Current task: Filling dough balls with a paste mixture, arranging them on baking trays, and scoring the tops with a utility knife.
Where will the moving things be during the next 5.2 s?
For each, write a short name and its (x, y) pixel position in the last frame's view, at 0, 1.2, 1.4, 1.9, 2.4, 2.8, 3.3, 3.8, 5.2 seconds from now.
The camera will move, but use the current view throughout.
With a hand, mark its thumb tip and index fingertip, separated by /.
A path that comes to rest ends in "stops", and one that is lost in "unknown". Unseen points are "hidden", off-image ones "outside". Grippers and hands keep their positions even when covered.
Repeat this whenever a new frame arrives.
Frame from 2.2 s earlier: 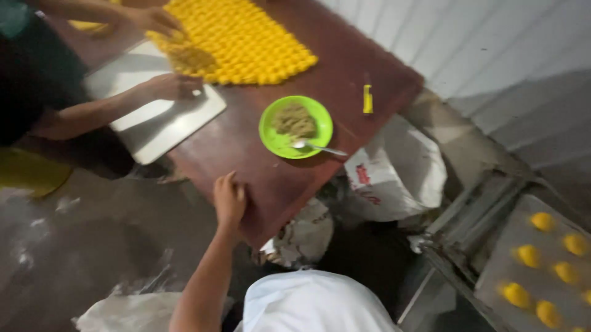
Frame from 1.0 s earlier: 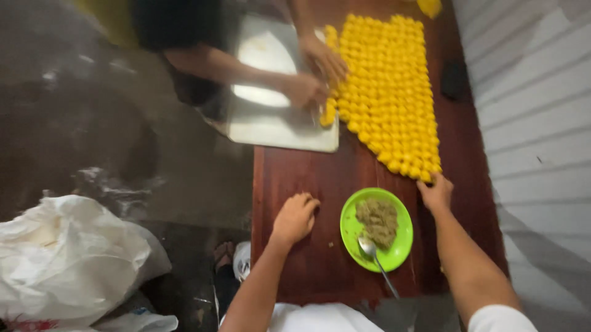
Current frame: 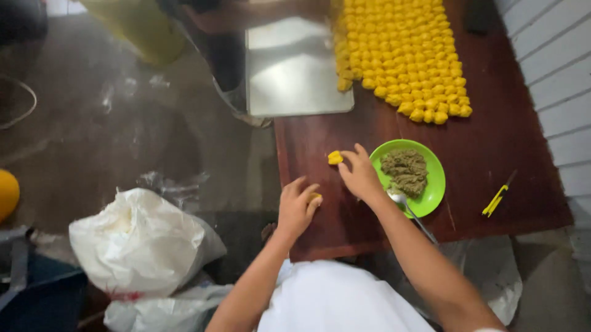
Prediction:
metal spoon: (411, 214) (411, 214) (411, 214) (405, 203) (406, 199) (407, 194) (391, 193) (405, 194) (407, 200)
yellow dough ball: (315, 196) (329, 214) (328, 210) (325, 200) (322, 206) (345, 191) (367, 187) (364, 185) (356, 220)
left hand: (324, 201)/(319, 188) (364, 187)/(362, 159) (365, 192)/(366, 165) (331, 211)/(323, 183) (324, 205)/(320, 199) (342, 186)/(339, 181) (358, 180)/(365, 181) (354, 177)/(362, 177) (352, 222)/(350, 224)
right hand: (343, 167)/(343, 156) (444, 242)/(441, 234) (453, 245)/(456, 235) (421, 227)/(421, 214) (409, 194)/(403, 179) (428, 208)/(416, 195) (415, 222)/(404, 202) (424, 219)/(415, 202) (360, 236)/(360, 213)

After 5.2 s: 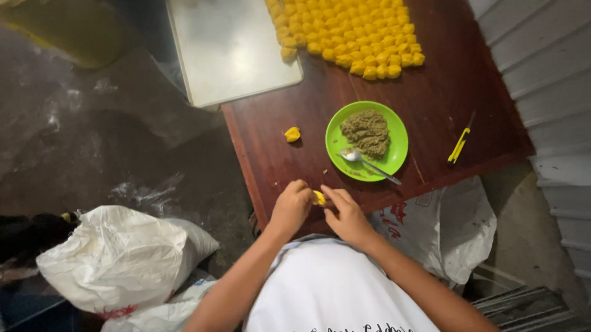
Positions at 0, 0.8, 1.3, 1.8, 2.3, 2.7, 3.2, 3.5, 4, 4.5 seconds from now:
yellow dough ball: (319, 197) (311, 196) (312, 200) (313, 198) (324, 185) (322, 182) (307, 189) (308, 188) (309, 181) hidden
left hand: (315, 200)/(313, 203) (308, 201)/(311, 193) (312, 208)/(305, 185) (308, 204)/(310, 196) (308, 200)/(312, 191) (309, 204)/(309, 184) (302, 194)/(305, 182) (304, 192)/(304, 190) (309, 192)/(306, 187) (269, 190)/(257, 169)
right hand: (326, 212)/(321, 189) (314, 201)/(315, 195) (317, 203)/(316, 192) unknown

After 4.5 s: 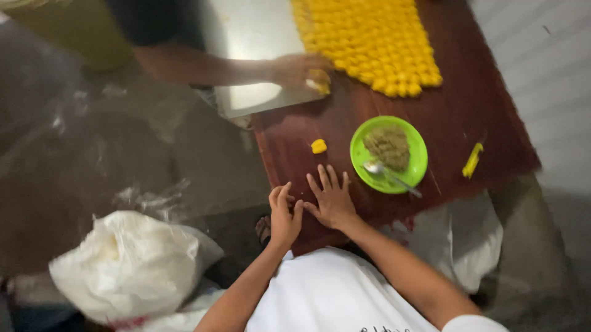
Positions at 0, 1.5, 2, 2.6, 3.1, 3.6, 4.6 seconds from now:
metal spoon: (391, 177) (391, 177) (391, 177) (391, 177) (391, 177) (386, 180) (380, 165)
yellow dough ball: (319, 147) (319, 147) (319, 147) (306, 172) hidden hidden (315, 173)
left hand: (297, 203)/(287, 183) (320, 234)/(326, 215) (311, 186)/(313, 170) (305, 177)/(316, 162) (324, 168)/(316, 148) (336, 155)/(326, 128) (323, 172)/(318, 163)
right hand: (303, 203)/(309, 177) outside (454, 299)/(464, 291) (387, 214)/(390, 200) (419, 174)/(419, 162) (413, 185)/(414, 177) (395, 173)/(388, 165)

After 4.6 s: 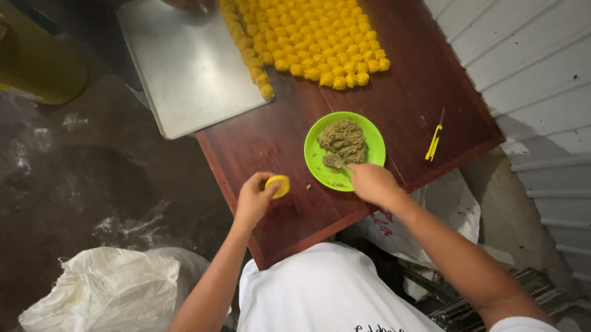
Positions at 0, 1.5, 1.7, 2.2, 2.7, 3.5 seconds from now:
metal spoon: (344, 168) (346, 183) stops
yellow dough ball: (277, 186) (331, 196) (333, 207) (324, 224) (300, 217) (295, 216)
left hand: (280, 187)/(275, 178) (329, 218)/(322, 175) (340, 230)/(331, 189) (329, 239)/(324, 227) (289, 225)/(298, 202) (293, 222)/(291, 213)
right hand: (357, 176)/(351, 168) (333, 210)/(336, 177) (339, 215)/(340, 192) (327, 231)/(327, 226) (302, 227)/(302, 202) (302, 222)/(294, 208)

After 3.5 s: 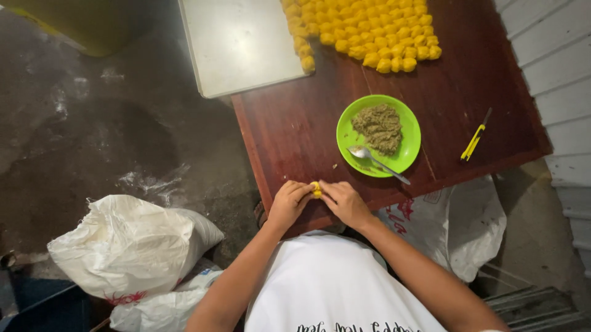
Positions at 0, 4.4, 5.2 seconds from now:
left hand: (314, 194)/(314, 185) (291, 168)/(287, 146) unknown

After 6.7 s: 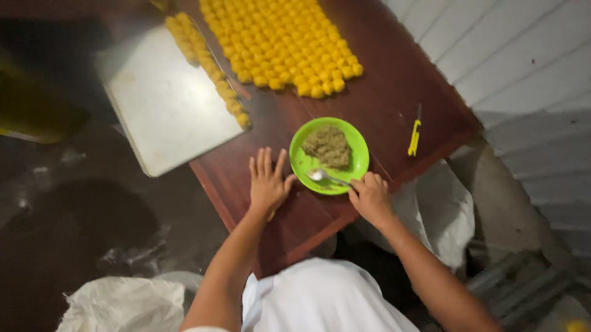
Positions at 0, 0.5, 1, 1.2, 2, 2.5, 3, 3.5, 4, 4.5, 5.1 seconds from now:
metal spoon: (333, 180) (339, 171) (337, 173) (335, 187) (309, 187) (331, 178) (336, 183) stops
yellow dough ball: (266, 208) (267, 209) (271, 209) (273, 208) (290, 190) (290, 190) (316, 220) (298, 234) (286, 229) (285, 223) (283, 225)
left hand: (296, 177)/(284, 152) (270, 208)/(259, 202) (263, 200)/(266, 196) (269, 204)/(268, 195) (277, 190)/(287, 178) (290, 207)/(283, 173) (322, 240)/(314, 202) (306, 239)/(298, 229) (281, 230)/(284, 229) (285, 230)/(280, 226) (269, 219)/(263, 205)
right hand: (350, 191)/(353, 184) (351, 180)/(357, 177) (351, 196)/(346, 180) (347, 195)/(337, 187) (342, 201)/(320, 189) (344, 197)/(336, 177) (328, 217)/(326, 203) (306, 245)/(299, 231) (298, 237)/(294, 206) (292, 228)/(288, 222) (283, 227)/(278, 210)

